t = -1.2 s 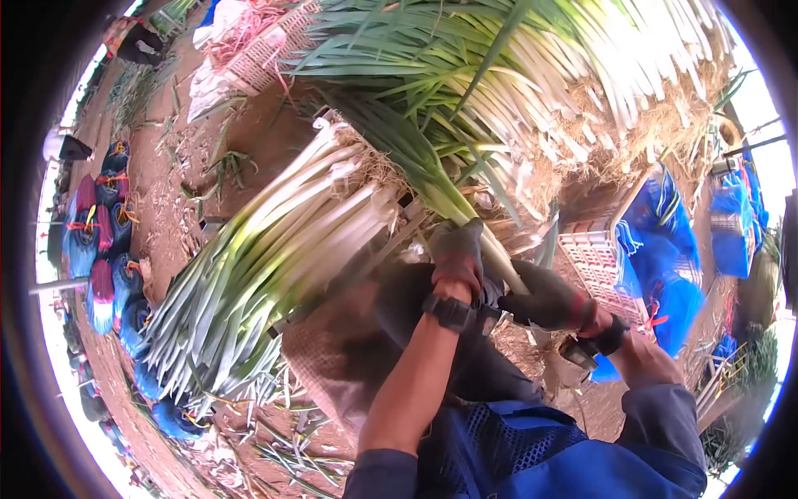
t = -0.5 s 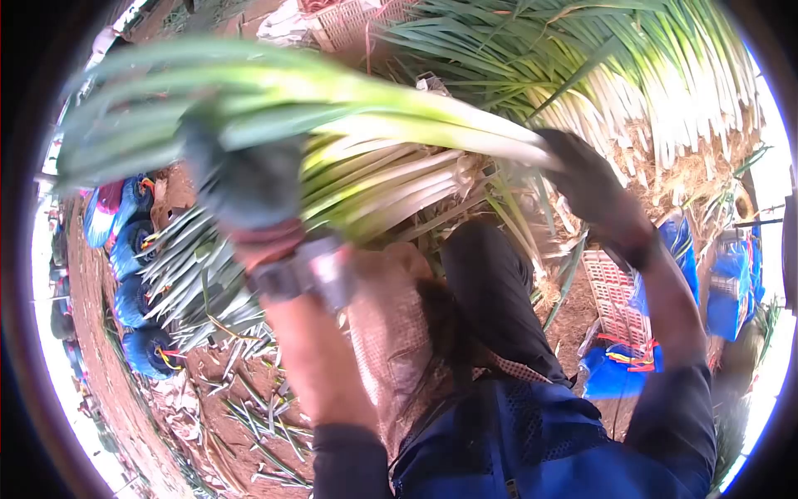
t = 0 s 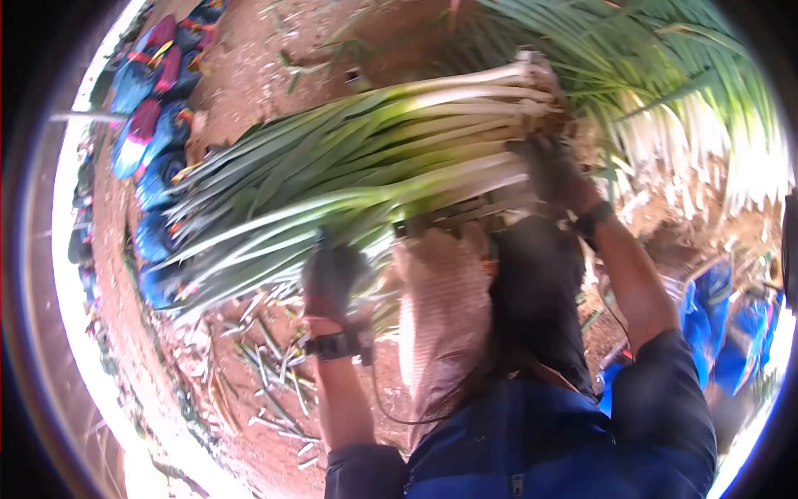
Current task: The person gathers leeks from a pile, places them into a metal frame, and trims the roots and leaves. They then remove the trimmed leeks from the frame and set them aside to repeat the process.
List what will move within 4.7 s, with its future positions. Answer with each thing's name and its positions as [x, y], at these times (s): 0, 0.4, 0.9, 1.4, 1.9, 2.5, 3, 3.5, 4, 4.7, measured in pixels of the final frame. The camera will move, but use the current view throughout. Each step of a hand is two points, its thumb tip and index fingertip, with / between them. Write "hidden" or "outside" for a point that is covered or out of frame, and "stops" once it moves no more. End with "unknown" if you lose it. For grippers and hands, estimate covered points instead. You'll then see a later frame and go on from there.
bunch of leeks: [380, 206] [360, 216] [353, 227] [358, 229] [383, 215] stops
leek with long green leaves: hidden hidden hidden hidden hidden hidden hidden hidden [599, 184] [568, 198]
left hand: [328, 238]/[347, 244] [366, 221]/[371, 186] [368, 214]/[379, 188] [288, 206]/[271, 199] [256, 207]/[249, 213] [122, 294]/[120, 293] [321, 257]/[313, 221] [389, 218]/[385, 179] [381, 180]/[373, 177] [365, 178]/[367, 178]
right hand: [535, 173]/[509, 150] [531, 168]/[506, 144] [532, 167]/[511, 141] [508, 181]/[495, 148] [382, 141]/[371, 107] [321, 132]/[327, 127] [523, 138]/[520, 125] [519, 165]/[516, 148] [522, 166]/[521, 160] [579, 232]/[587, 225]

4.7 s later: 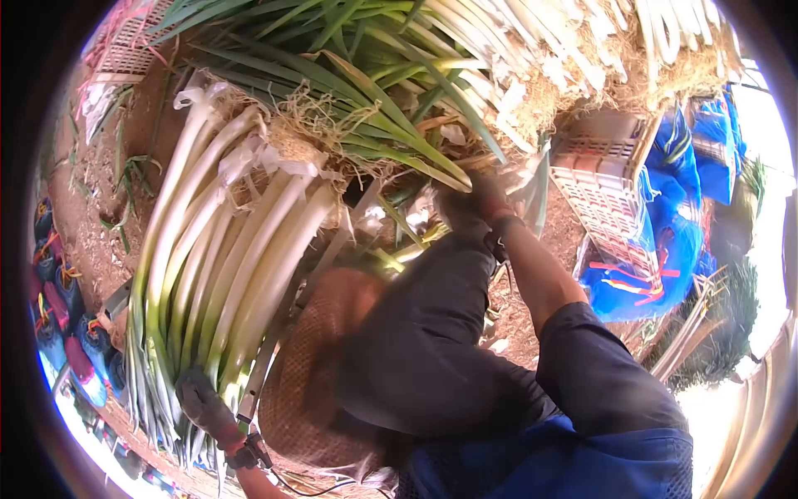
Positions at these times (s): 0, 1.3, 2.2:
leek with long green leaves: [418, 150] [713, 203] hidden
left hand: [195, 376]/[197, 371] [176, 440]/[200, 421] unknown

